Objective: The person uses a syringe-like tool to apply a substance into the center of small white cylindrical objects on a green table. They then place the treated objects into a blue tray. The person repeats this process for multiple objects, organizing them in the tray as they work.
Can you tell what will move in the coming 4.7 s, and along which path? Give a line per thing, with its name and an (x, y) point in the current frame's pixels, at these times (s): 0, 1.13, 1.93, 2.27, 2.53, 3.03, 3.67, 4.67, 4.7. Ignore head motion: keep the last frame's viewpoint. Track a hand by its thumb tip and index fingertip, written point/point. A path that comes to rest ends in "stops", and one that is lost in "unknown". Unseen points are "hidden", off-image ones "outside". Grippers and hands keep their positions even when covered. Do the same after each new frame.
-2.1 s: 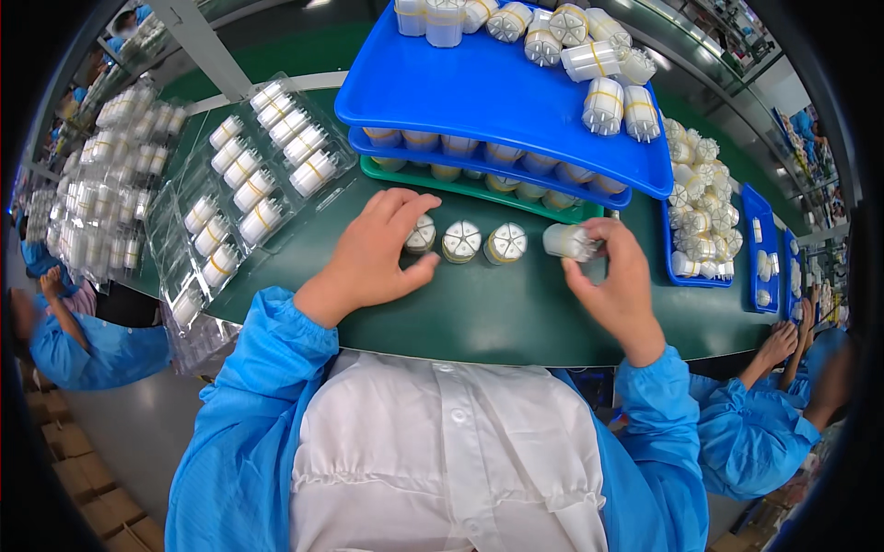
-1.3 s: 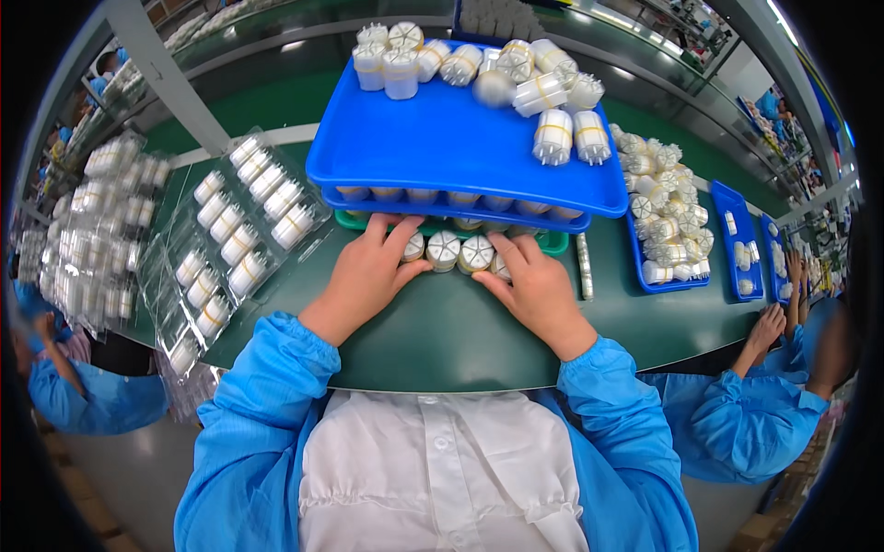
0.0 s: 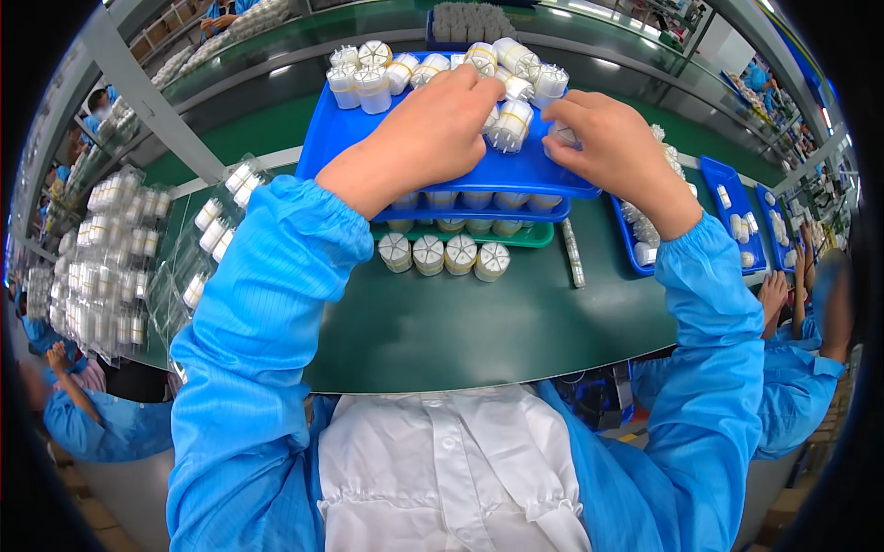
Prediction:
white banded cylindrical bundle: (488, 119) (445, 295) (412, 284) stops
white banded cylindrical bundle: (511, 126) (488, 287) (445, 280) stops
white banded cylindrical bundle: (564, 135) (522, 299) (475, 282) stops
white banded cylindrical bundle: hidden hidden hidden hidden hidden hidden (587, 87) (528, 257) (528, 257)
white banded cylindrical bundle: hidden hidden hidden hidden hidden hidden (463, 33) (379, 297) (381, 296)
white banded cylindrical bundle: hidden hidden hidden hidden hidden (516, 56) (556, 36) (512, 291) (511, 291)
left hand: (474, 132)/(496, 94) (432, 311)/(462, 263) (416, 311)/(409, 271) (422, 99)/(419, 60) (494, 87)/(489, 47) (486, 84)/(495, 49) (451, 64)/(469, 31) (366, 312)/(364, 277) (371, 311)/(371, 279)
right hand: (557, 135)/(549, 110) (501, 313)/(481, 259) (476, 305)/(472, 268) (560, 85)/(564, 40) (524, 85)/(536, 46) (511, 73)/(519, 46) (566, 53)/(572, 24) (502, 306)/(510, 272) (500, 306)/(508, 272)

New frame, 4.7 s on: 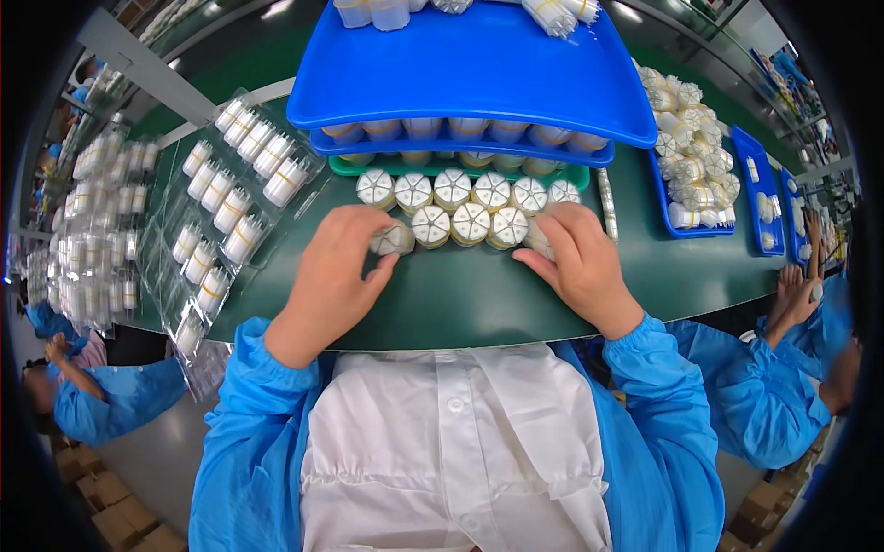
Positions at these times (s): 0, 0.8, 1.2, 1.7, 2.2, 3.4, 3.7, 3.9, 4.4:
white banded cylindrical bundle: (551, 15) (544, 13) (562, 121) (485, 254) stops
white banded cylindrical bundle: hidden (395, 5) (378, 2) (292, 196) (352, 220) stops
white banded cylindrical bundle: hidden hidden hidden hidden hidden hidden outside (256, 112) (296, 177)
white banded cylindrical bundle: hidden hidden hidden hidden hidden outside outside (254, 40) (415, 268)
white banded cylindrical bundle: hidden hidden hidden hidden hidden outside outside (504, 38) (448, 257)
left hand: (380, 257)/(380, 221) (419, 10)/outside (390, 6)/outside (316, 207)/(277, 164) (356, 245)/(356, 172) (408, 4)/outside outside (264, 83)/(254, 19) (402, 298)/(407, 247)
right hand: (527, 255)/(541, 218) (532, 32)/(551, 0) (576, 128)/(575, 71) (512, 272)/(487, 255) (518, 260)/(501, 240) (479, 4)/outside outside (528, 76)/outside (471, 276)/(445, 244)

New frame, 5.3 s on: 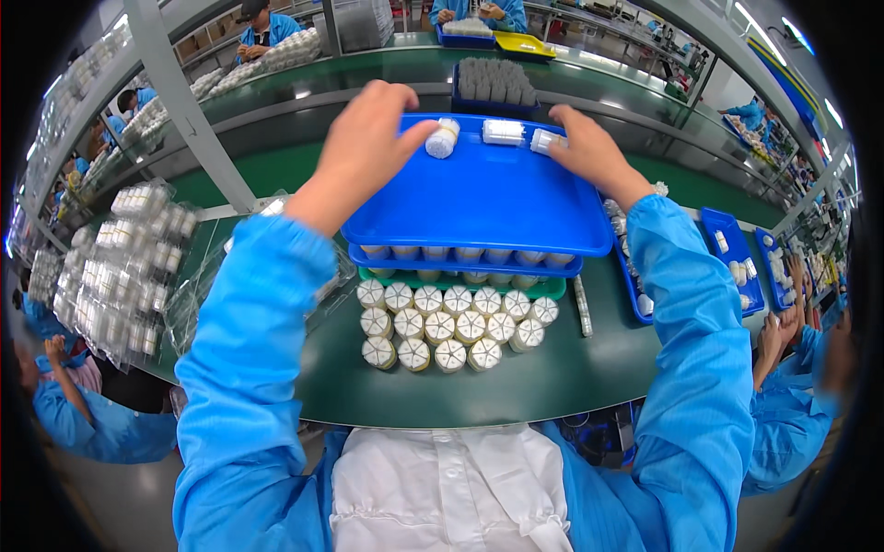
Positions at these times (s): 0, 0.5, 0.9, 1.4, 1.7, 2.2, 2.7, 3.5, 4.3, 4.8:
white banded cylindrical bundle: (442, 138) (437, 133) (409, 132) (294, 330) (297, 368) (334, 351) (341, 355) stops
white banded cylindrical bundle: (547, 142) (507, 105) (486, 119) (419, 121) (388, 213) (356, 333) stops
white banded cylindrical bundle: (503, 132) (503, 132) (483, 137) (428, 198) (393, 241) (338, 313) stops
large blue plastic tray: (479, 190) (479, 190) (479, 190) (479, 190) (479, 190) (479, 190) (473, 185) (548, 25) outside hidden
left hand: (426, 130)/(406, 107) (436, 147)/(419, 125) (414, 160)/(410, 113) (309, 347)/(284, 309) (313, 379)/(283, 350) (355, 366)/(331, 331) (344, 265)/(338, 231) (304, 109)/(286, 68) (294, 334)/(292, 325) (330, 350)/(304, 312)
right hand: (554, 144)/(553, 116) (514, 117)/(521, 96) (492, 137)/(491, 105) (438, 144)/(407, 116) (345, 318)/(325, 320) (380, 287)/(346, 281) (600, 218)/(579, 203) (700, 205)/(713, 176) unknown

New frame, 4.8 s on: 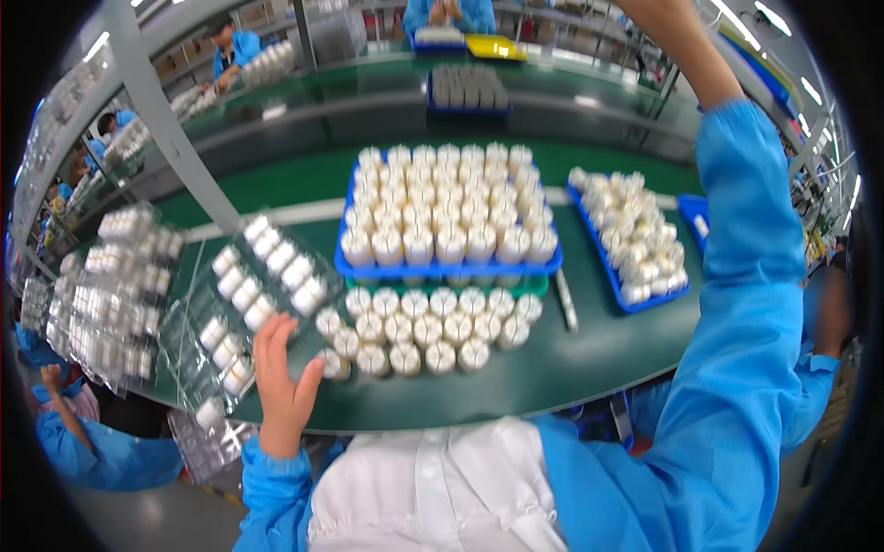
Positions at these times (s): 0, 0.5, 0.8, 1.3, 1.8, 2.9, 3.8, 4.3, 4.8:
white banded cylindrical bundle: (333, 364) (333, 364) (326, 367) (356, 396) (384, 401) (395, 407) (391, 402) stops
white syringe-like tool: (565, 299) (557, 293) (595, 301) (484, 401) (446, 407) (449, 397) (450, 384) (453, 381) (458, 380)
left hand: (317, 364)/(288, 329) (366, 377)/(323, 329) (351, 380)/(315, 339) (365, 408)/(352, 377) (396, 420)/(385, 382) (411, 419)/(388, 384) (402, 419)/(389, 382) stops
right hand: outside (547, 282)/(559, 261) (595, 275)/(592, 263) (465, 430)/(459, 416) (429, 420)/(424, 402) (403, 402)/(408, 388) (404, 393)/(408, 381) stops

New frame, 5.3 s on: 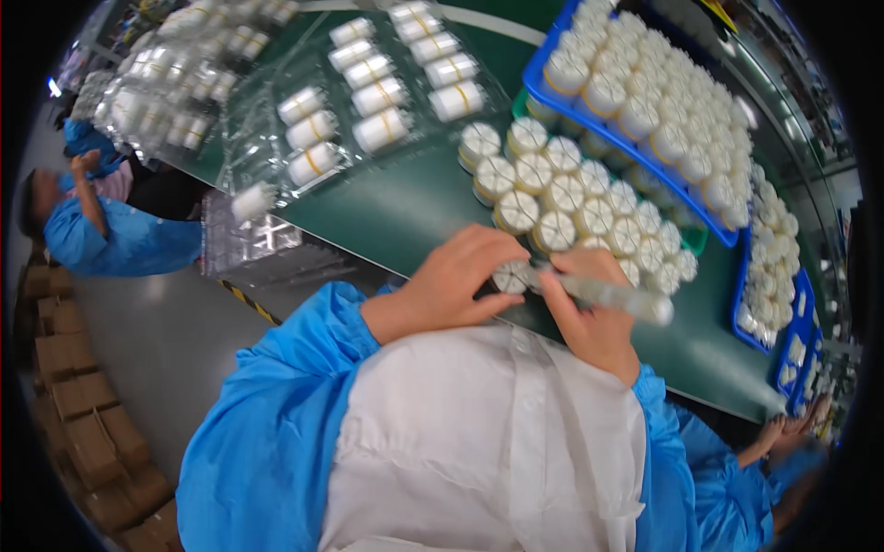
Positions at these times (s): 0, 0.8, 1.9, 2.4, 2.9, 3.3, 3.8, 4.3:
white banded cylindrical bundle: (515, 213) (518, 211) (505, 269) stops
white banded cylindrical bundle: (514, 276) (399, 188) stops
white syringe-like tool: (608, 295) (606, 317) (578, 308) (590, 300) (597, 294) (610, 294) (603, 302) (596, 282)
left hand: (512, 298)/(520, 252) (506, 248)/(502, 205) (507, 291)/(508, 243) (501, 294)/(519, 247) (499, 292)/(523, 249) (503, 294)/(521, 247) (503, 290)/(520, 246) (506, 298)/(520, 239)

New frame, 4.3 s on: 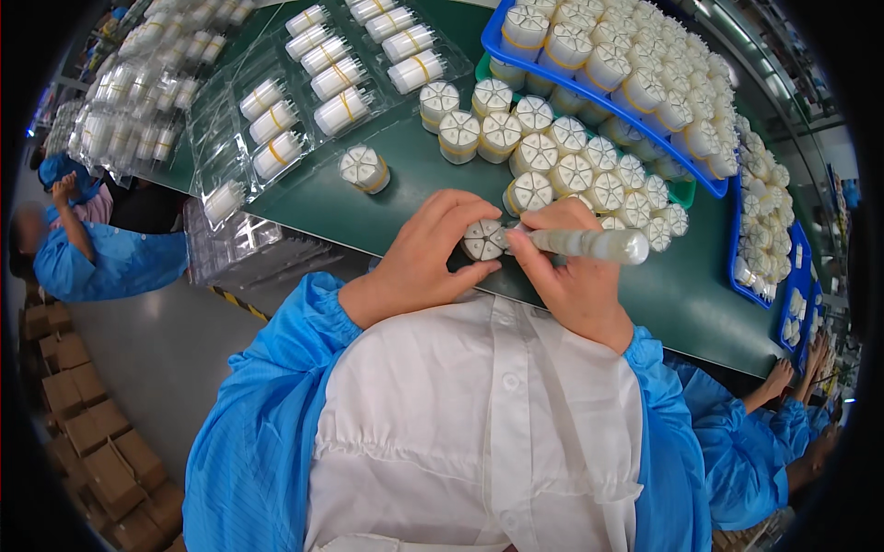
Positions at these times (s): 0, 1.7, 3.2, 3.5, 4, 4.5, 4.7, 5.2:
white banded cylindrical bundle: (483, 240) (254, 57) stops
white banded cylindrical bundle: (363, 168) (256, 79) stops
white banded cylindrical bundle: (459, 135) (459, 135) (494, 247) (494, 245) stops
white syringe-like tool: (580, 243) (590, 264) (574, 264) (598, 263) (599, 258) (608, 264) (592, 252) (602, 254)
left hand: (489, 269)/(495, 206) (254, 36)/(239, 32) (493, 267)/(500, 219) (490, 271)/(506, 221) (497, 270)/(506, 221) (495, 264)/(503, 214) stops
right hand: (512, 238)/(527, 226) (523, 255)/(541, 240) (511, 253)/(531, 243) (524, 246)/(540, 238) (526, 244)/(541, 233) (527, 242)/(540, 227) stops

